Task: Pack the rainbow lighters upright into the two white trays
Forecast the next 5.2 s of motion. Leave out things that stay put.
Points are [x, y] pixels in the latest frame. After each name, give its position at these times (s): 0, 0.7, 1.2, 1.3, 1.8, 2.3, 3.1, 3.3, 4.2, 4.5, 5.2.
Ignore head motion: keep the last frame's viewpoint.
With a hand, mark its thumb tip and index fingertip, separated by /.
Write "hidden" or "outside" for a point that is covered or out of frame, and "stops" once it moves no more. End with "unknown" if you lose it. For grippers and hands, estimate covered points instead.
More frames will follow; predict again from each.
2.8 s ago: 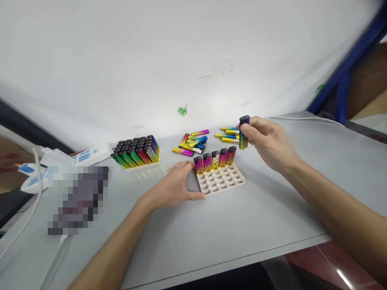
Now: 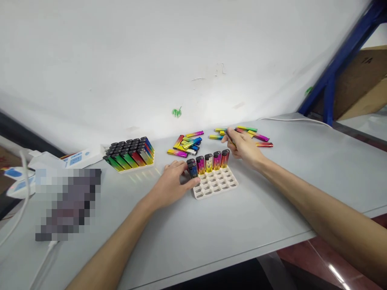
silver-to-gold lighter: [230, 138] [233, 142] [230, 143] [231, 143] [214, 158] [205, 168] [195, 171] stops
green-to-yellow lighter: [239, 140] [239, 140] [239, 140] [239, 140] [239, 140] [239, 140] [236, 141] [235, 144] [231, 143] [230, 140] [235, 143]
right hand: [230, 127]/[229, 144] [228, 130]/[238, 148] [229, 130]/[230, 149] [230, 129]/[227, 145] [216, 156]/[220, 145] [203, 172]/[210, 164] [241, 144]/[240, 141] [240, 147]/[238, 143] [226, 133]/[223, 142] [223, 135]/[226, 140] [232, 129]/[237, 146]

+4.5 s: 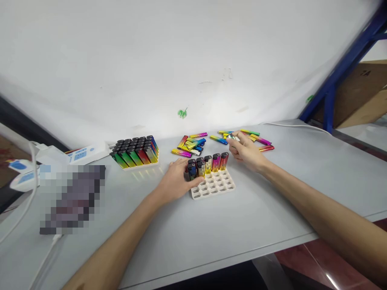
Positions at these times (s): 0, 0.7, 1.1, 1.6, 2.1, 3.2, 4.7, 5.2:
white slotted tray, partly filled: [212, 184] [212, 184] [212, 184] [213, 184] [213, 185] [203, 185] stops
green-to-yellow lighter: [235, 142] [240, 144] [237, 146] [244, 137] [213, 167] [201, 168] stops
red-to-yellow lighter: [266, 149] [266, 149] [266, 149] [266, 149] [266, 149] [236, 150] [233, 141] [238, 146]
left hand: [203, 177]/[194, 172] [203, 177]/[195, 171] [203, 177]/[195, 171] [204, 177]/[196, 172] [208, 179]/[201, 159] [203, 176]/[197, 158] [203, 175]/[195, 166] [203, 174]/[195, 165]
right hand: [228, 137]/[230, 142] [236, 131]/[240, 148] [235, 135]/[239, 150] [240, 131]/[245, 137] [213, 173]/[213, 163] [234, 155]/[236, 151] [229, 138]/[235, 148] [235, 135]/[241, 151]

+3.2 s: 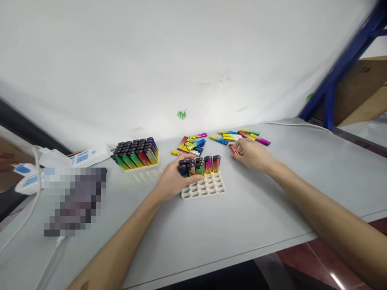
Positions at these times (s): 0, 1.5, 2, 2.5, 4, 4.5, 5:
red-to-yellow lighter: [236, 150] [232, 142] [237, 146] hidden [210, 167] stops
left hand: [203, 176]/[196, 159] [203, 176]/[195, 167] stops
right hand: [233, 155]/[236, 151] [228, 138]/[234, 149] [234, 135]/[241, 151] unknown

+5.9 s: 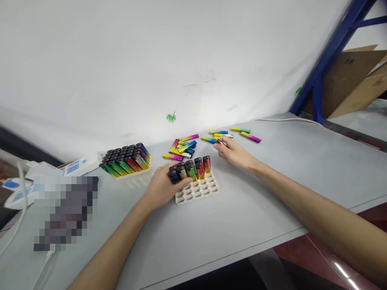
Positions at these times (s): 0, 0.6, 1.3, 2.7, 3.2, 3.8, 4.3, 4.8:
red-to-yellow lighter: [221, 143] [225, 146] [225, 147] [208, 167] stops
magenta-to-yellow lighter: [251, 138] [251, 138] [251, 138] [251, 138] [250, 137] [248, 135] [231, 135] [231, 146]
right hand: [214, 144]/[218, 148] [222, 137]/[228, 152] [220, 137]/[228, 151] [211, 165]/[213, 160] [224, 136]/[227, 144] [248, 139]/[254, 138] [226, 135]/[228, 141] [222, 133]/[229, 142]

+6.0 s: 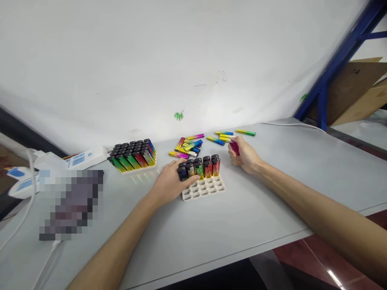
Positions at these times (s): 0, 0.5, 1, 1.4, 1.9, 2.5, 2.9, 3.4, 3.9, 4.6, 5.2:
white slotted tray, partly filled: [203, 186] [203, 186] [202, 185] [202, 187] [192, 196] [203, 186] stops
magenta-to-yellow lighter: [235, 147] [236, 145] [234, 143] [193, 174] [178, 177] [184, 178] stops
green-to-yellow lighter: [246, 132] [246, 132] [246, 132] [246, 132] [246, 132] [245, 132] [252, 132] [229, 140] [236, 144] [236, 144] [231, 146]
left hand: [198, 175]/[191, 170] [199, 177]/[192, 169] [185, 184]/[183, 179] [182, 188]/[184, 180] [191, 191]/[187, 182] [195, 186]/[188, 174] stops
right hand: [230, 138]/[237, 151] [233, 135]/[239, 149] [233, 133]/[231, 147] [195, 168]/[200, 161] [181, 181]/[187, 174] [251, 138]/[255, 133] [253, 126]/[257, 128] [226, 135]/[224, 145] [234, 134]/[240, 148] [232, 135]/[240, 149] [226, 136]/[234, 148]

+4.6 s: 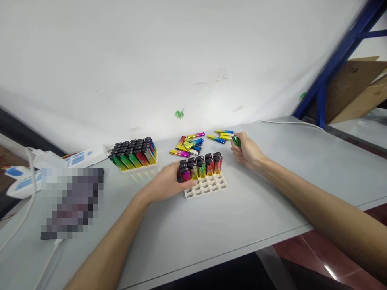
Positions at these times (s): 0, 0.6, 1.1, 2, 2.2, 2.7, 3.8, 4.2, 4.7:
white slotted tray, partly filled: [204, 184] [205, 184] [205, 185] [205, 193] [205, 193] [206, 191] [208, 186] stops
green-to-yellow lighter: [237, 143] [232, 144] [206, 172] [201, 174] [202, 175] [201, 175] [198, 175] stops
blue-to-yellow lighter: [216, 139] [216, 139] [216, 139] [216, 139] [216, 139] [216, 139] [218, 140] [225, 141] [234, 141]
left hand: [197, 181]/[191, 174] [198, 182]/[190, 175] [199, 188]/[196, 170] [203, 185]/[200, 180] [204, 186]/[199, 179] [206, 187]/[200, 178] [204, 182]/[195, 175] [205, 185]/[197, 173] [204, 186]/[198, 172]
right hand: [234, 134]/[242, 147] [228, 134]/[236, 146] [208, 176]/[214, 163] [202, 177]/[205, 174] [203, 177]/[203, 172] [207, 172]/[208, 172] [225, 146]/[226, 141] [233, 143]/[235, 144] [234, 131]/[233, 138]

